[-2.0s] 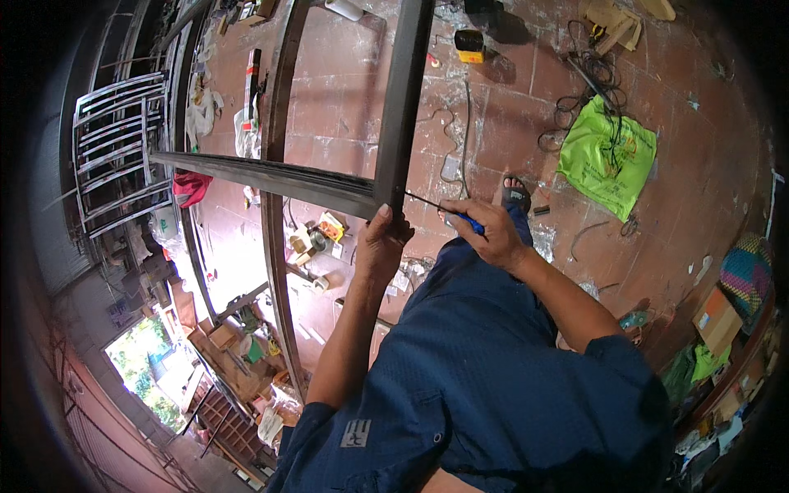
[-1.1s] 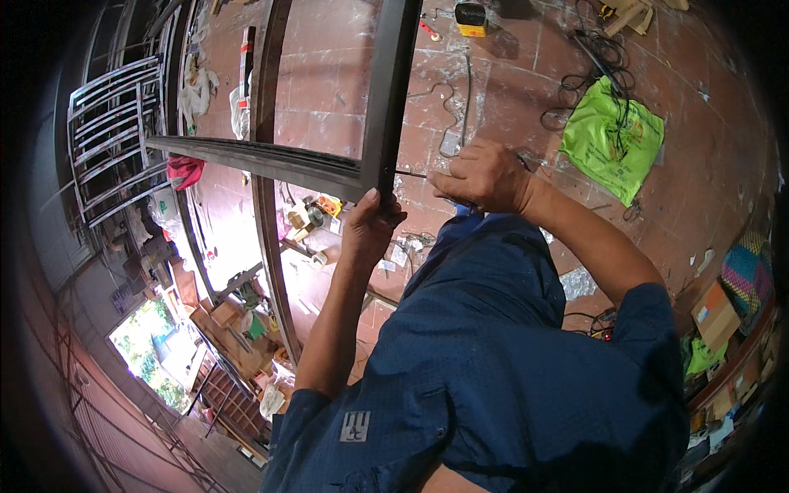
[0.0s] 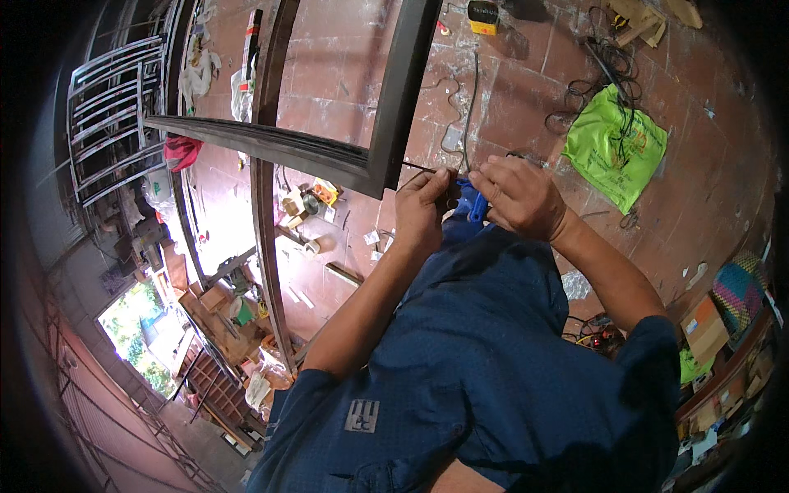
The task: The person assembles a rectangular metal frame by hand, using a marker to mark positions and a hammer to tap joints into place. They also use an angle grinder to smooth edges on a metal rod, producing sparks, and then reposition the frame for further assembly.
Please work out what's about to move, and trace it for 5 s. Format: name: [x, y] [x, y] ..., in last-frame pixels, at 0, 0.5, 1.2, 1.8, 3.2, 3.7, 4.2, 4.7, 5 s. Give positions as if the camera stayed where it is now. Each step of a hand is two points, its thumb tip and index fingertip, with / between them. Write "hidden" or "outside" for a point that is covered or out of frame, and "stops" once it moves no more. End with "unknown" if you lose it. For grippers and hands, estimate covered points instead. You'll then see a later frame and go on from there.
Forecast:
dark grey three-sided metal frame: [407, 62] [407, 62] [403, 66] [401, 48] [401, 48] [401, 55] [421, 62] [407, 28] [399, 69]
blue T-handle hex key: [466, 186] [463, 181] [450, 190] [461, 182] [459, 183] [476, 184] [518, 178] [521, 156] [488, 188]
left hand: [443, 169]/[452, 173] [441, 167]/[448, 175] [375, 192]/[397, 188] [430, 178]/[445, 172] [371, 201]/[414, 191] [394, 186]/[404, 185] [413, 184]/[421, 188] [391, 183]/[411, 190] [442, 234]/[429, 200]
right hand: [490, 205]/[473, 177] [477, 167]/[482, 173] [468, 213]/[430, 172] [466, 162]/[464, 149] [444, 182]/[466, 179] [479, 162]/[490, 183] [504, 165]/[514, 178] [528, 131]/[525, 154] [471, 193]/[483, 194]

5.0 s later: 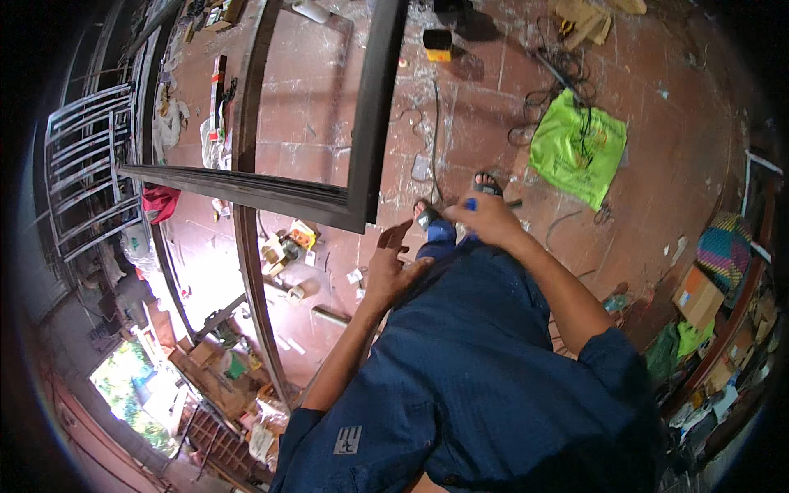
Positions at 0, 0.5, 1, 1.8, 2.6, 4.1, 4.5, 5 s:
blue T-handle hex key: [466, 206] [393, 277] [402, 251] [392, 206] [394, 214] [392, 219] [387, 195] [402, 196]
left hand: [428, 256]/[411, 226] [403, 277]/[401, 278] [418, 256]/[415, 266] [400, 233]/[402, 228] [393, 251]/[406, 263] [381, 263]/[369, 269] [378, 162]/[364, 158] [347, 222]/[361, 226]
right hand: [451, 213]/[462, 213] [382, 252]/[375, 196] [411, 256]/[410, 230] [389, 207]/[395, 201] [386, 197]/[399, 200] [383, 210]/[389, 205] [390, 189]/[391, 205] [396, 185]/[398, 203]

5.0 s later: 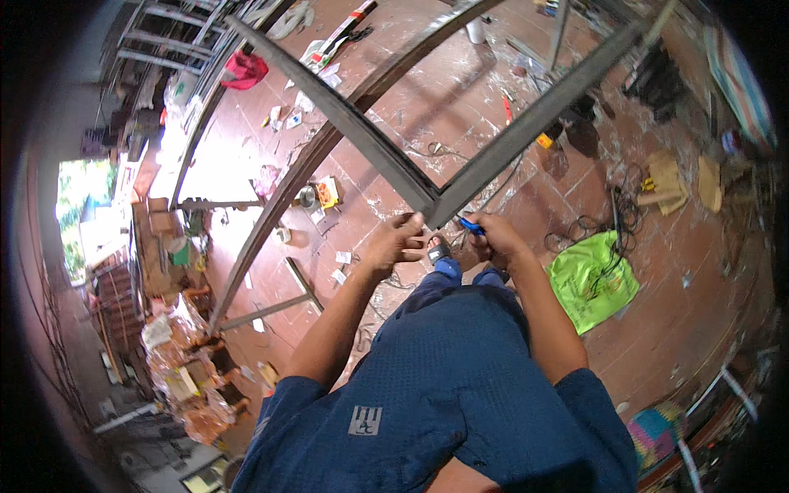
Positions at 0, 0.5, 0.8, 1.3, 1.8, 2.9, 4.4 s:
dark grey three-sided metal frame: [524, 129] [542, 113] [555, 122] [555, 122] [596, 124] [596, 113] [594, 99]
blue T-handle hex key: [467, 226] [496, 235] [403, 212] [342, 242] [407, 223] [402, 182] [407, 226]
left hand: [418, 214]/[418, 224] [447, 222]/[449, 232] [399, 229]/[419, 226] [335, 231]/[346, 231] [399, 224]/[407, 227] [411, 190]/[409, 202] [428, 245]/[420, 242]
right hand: [469, 215]/[461, 228] [495, 213]/[487, 221] [415, 205]/[419, 201] [314, 105]/[315, 76] [306, 63]/[311, 53] [299, 63]/[306, 57] [299, 58]/[305, 57]

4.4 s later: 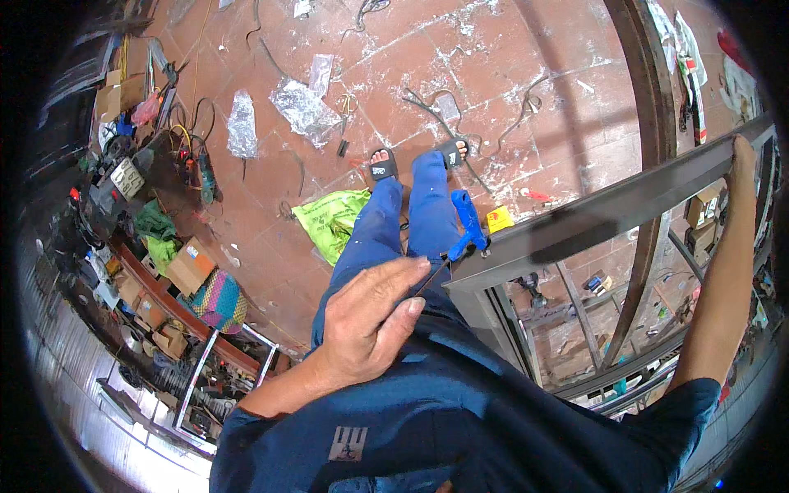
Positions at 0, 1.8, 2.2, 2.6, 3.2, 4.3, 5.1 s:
dark grey three-sided metal frame: [505, 339] [495, 369] [454, 286] [499, 311] [499, 311] [541, 298] [549, 292]
blue T-handle hex key: [461, 242] [564, 284] [523, 218] [520, 242] [476, 417] [528, 389] [515, 371]
left hand: [417, 301]/[426, 269] [577, 323]/[551, 263] [506, 224]/[523, 211] [575, 218]/[569, 208] [494, 400]/[522, 392] [542, 392]/[557, 379] [567, 386]/[560, 370]
right hand: [735, 133]/[730, 133] [729, 122]/[726, 124] [727, 110]/[743, 143] [590, 349]/[604, 317] [486, 425]/[495, 412] [548, 393]/[550, 379] [524, 375]/[525, 364]

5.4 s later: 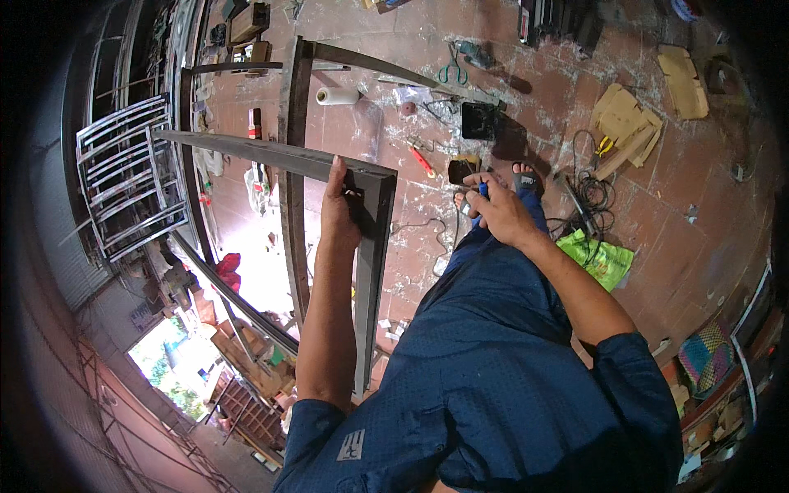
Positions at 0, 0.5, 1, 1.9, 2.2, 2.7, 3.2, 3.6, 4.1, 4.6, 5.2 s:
dark grey three-sided metal frame: [370, 283] [364, 291] [376, 305] [392, 308] [399, 310] [429, 277] [430, 276] [424, 276] [425, 265] [392, 279] [362, 274]
blue T-handle hex key: [481, 194] [479, 157] [428, 145] [368, 117] [370, 117] [395, 110] [415, 91] [423, 76] [401, 38] [470, 165] [448, 237]
left hand: [336, 155]/[360, 164] [282, 150]/[280, 150] [262, 148]/[268, 151] [266, 145]/[275, 144] [266, 144]/[273, 148] [274, 137]/[272, 147] [274, 128]/[265, 150] [276, 127]/[261, 153] [280, 132]/[263, 154] [271, 137]/[271, 141] [257, 136]/[261, 138]
right hand: [472, 196]/[470, 185] [458, 157]/[459, 155] [416, 146]/[416, 149] [344, 98]/[360, 98] [360, 104]/[358, 95] [386, 91]/[380, 80] [394, 73]/[395, 66] [400, 70]/[413, 64] [389, 22]/[387, 22] [479, 159]/[485, 156] [436, 237]/[430, 226]

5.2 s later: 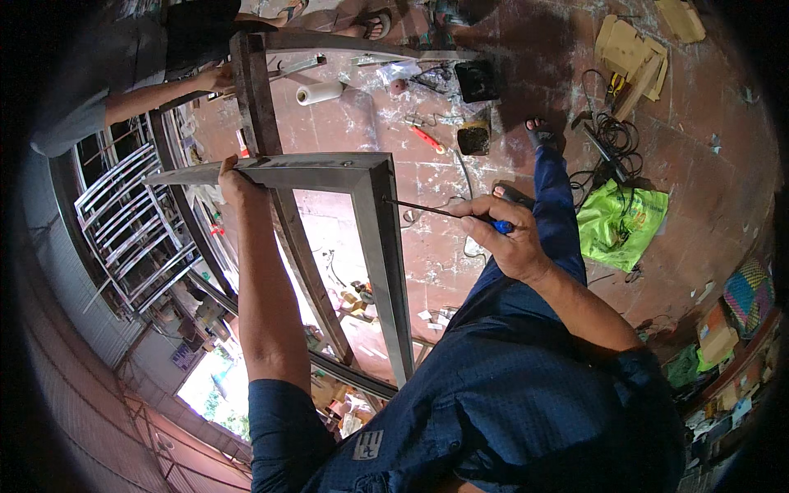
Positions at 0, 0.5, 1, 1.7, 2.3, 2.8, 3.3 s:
dark grey three-sided metal frame: [388, 277] [384, 275] [391, 286] [417, 261] [365, 389] stops
blue T-handle hex key: [481, 222] [465, 219] [468, 225] [556, 196] [260, 302] [248, 325] [309, 311]
left hand: [233, 155]/[239, 155] [231, 156]/[235, 154] [230, 155]/[235, 153] [245, 163]/[233, 184] [194, 313]/[184, 292] [194, 328]/[179, 313] [225, 292]/[234, 285]
right hand: [466, 226]/[455, 213] [471, 225]/[451, 207] [470, 235]/[443, 209] [554, 180]/[513, 165] [268, 251]/[263, 273] [250, 288]/[263, 309] [290, 307]/[269, 281]

